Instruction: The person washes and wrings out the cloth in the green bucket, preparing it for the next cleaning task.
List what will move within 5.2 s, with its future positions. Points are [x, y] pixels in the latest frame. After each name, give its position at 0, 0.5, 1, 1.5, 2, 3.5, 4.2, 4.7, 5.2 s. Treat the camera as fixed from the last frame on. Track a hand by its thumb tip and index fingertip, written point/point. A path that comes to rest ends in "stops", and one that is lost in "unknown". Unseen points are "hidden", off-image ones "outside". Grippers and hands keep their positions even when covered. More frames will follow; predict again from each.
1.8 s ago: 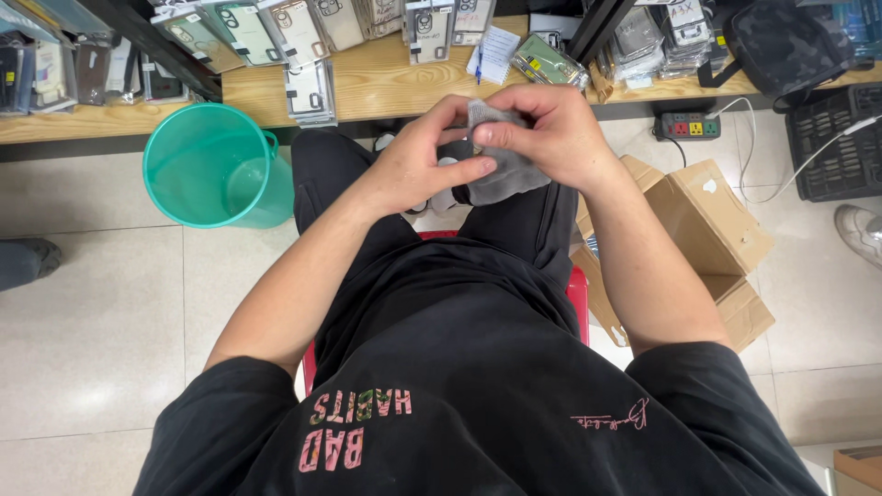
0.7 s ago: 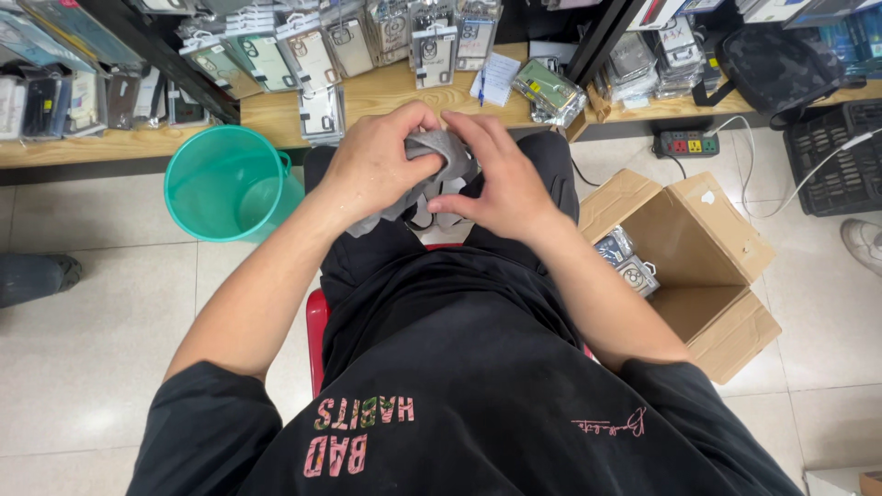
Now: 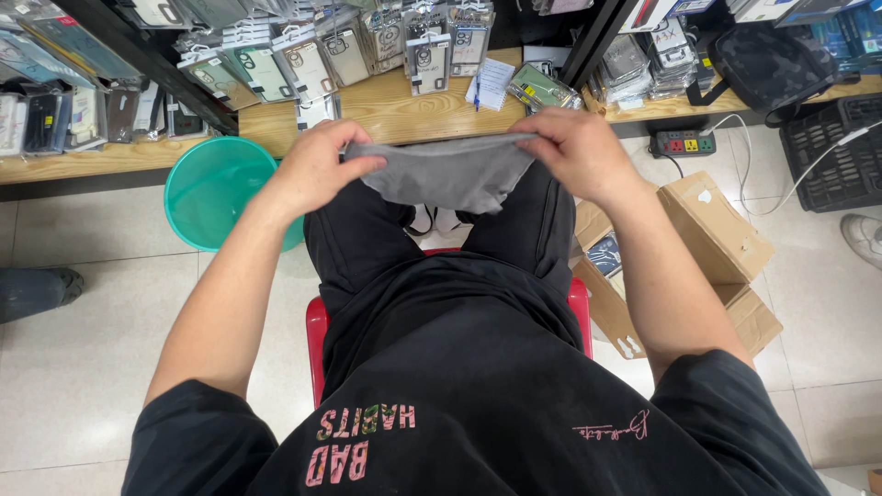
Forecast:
gray cleaning cloth: [444, 171] [434, 142] [441, 122] [433, 140] [439, 117] [467, 125] [519, 162] [561, 193] [556, 217]
left hand: [381, 170]/[372, 156] [355, 131]/[343, 123] [385, 110]/[373, 107] [426, 133]/[421, 129] [426, 141]/[425, 122] [420, 95]/[420, 90] unknown
right hand: [525, 147]/[513, 139] [535, 107]/[534, 115] [516, 83]/[512, 89] [446, 132]/[445, 129] [434, 132]/[434, 125] [497, 125]/[500, 123] unknown

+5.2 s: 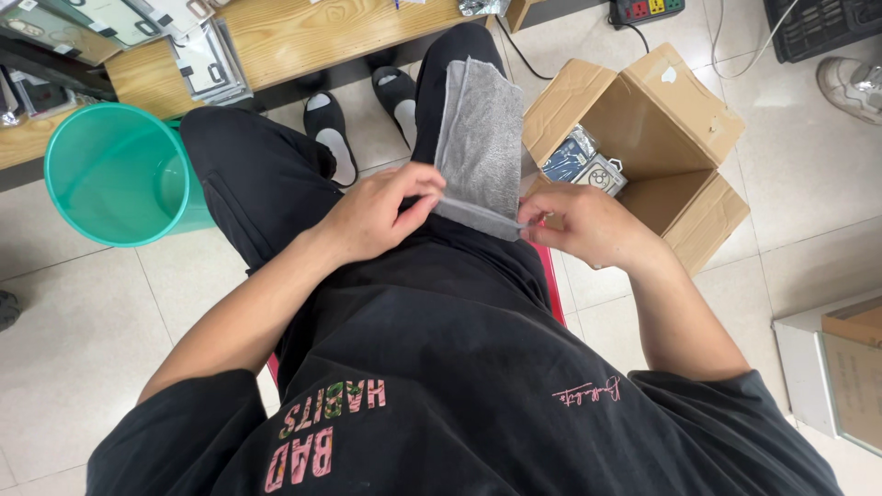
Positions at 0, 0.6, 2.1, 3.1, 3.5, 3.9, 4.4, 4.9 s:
gray cleaning cloth: [480, 149] [473, 141] [469, 147] [469, 149] [453, 142] [447, 130] [429, 92] [464, 95]
left hand: [438, 207]/[445, 190] [448, 195]/[454, 178] [446, 242]/[452, 233] [444, 237]/[449, 232] [391, 217]/[399, 209] [364, 178]/[376, 178] [324, 131]/[331, 121] [378, 98]/[368, 112]
right hand: [528, 243]/[526, 234] [470, 76]/[468, 62] [471, 88]/[457, 74] [471, 69]/[450, 80] [497, 50]/[484, 65] [496, 53]/[479, 49] [504, 29]/[506, 27] [534, 40]/[539, 43]

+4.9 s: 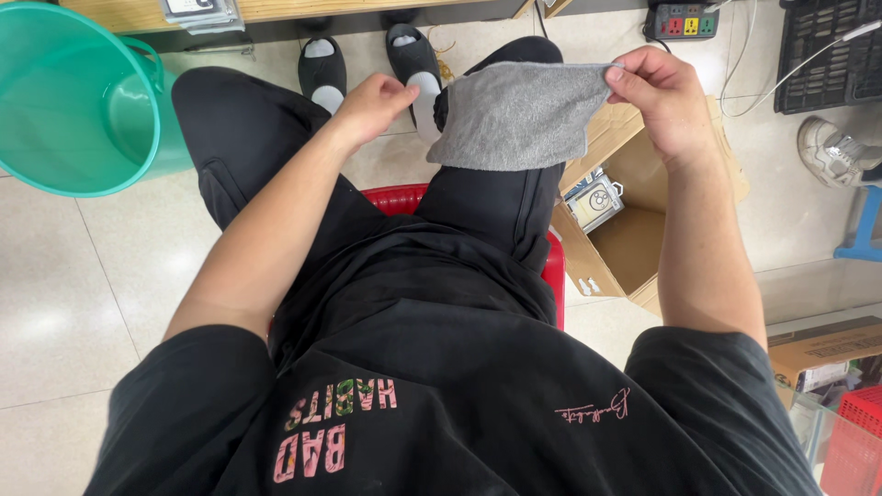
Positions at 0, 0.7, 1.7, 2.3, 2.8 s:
gray cleaning cloth: [518, 116] [509, 117] [484, 43] [527, 132] [527, 126]
left hand: [421, 93]/[402, 103] [446, 83]/[443, 88] [317, 24]/[306, 22] [392, 73]/[389, 78] [444, 67]/[439, 77]
right hand: [611, 80]/[615, 84] [600, 83]/[602, 85] [659, 63]/[666, 61] [683, 102]/[683, 111] [636, 111]/[637, 123]

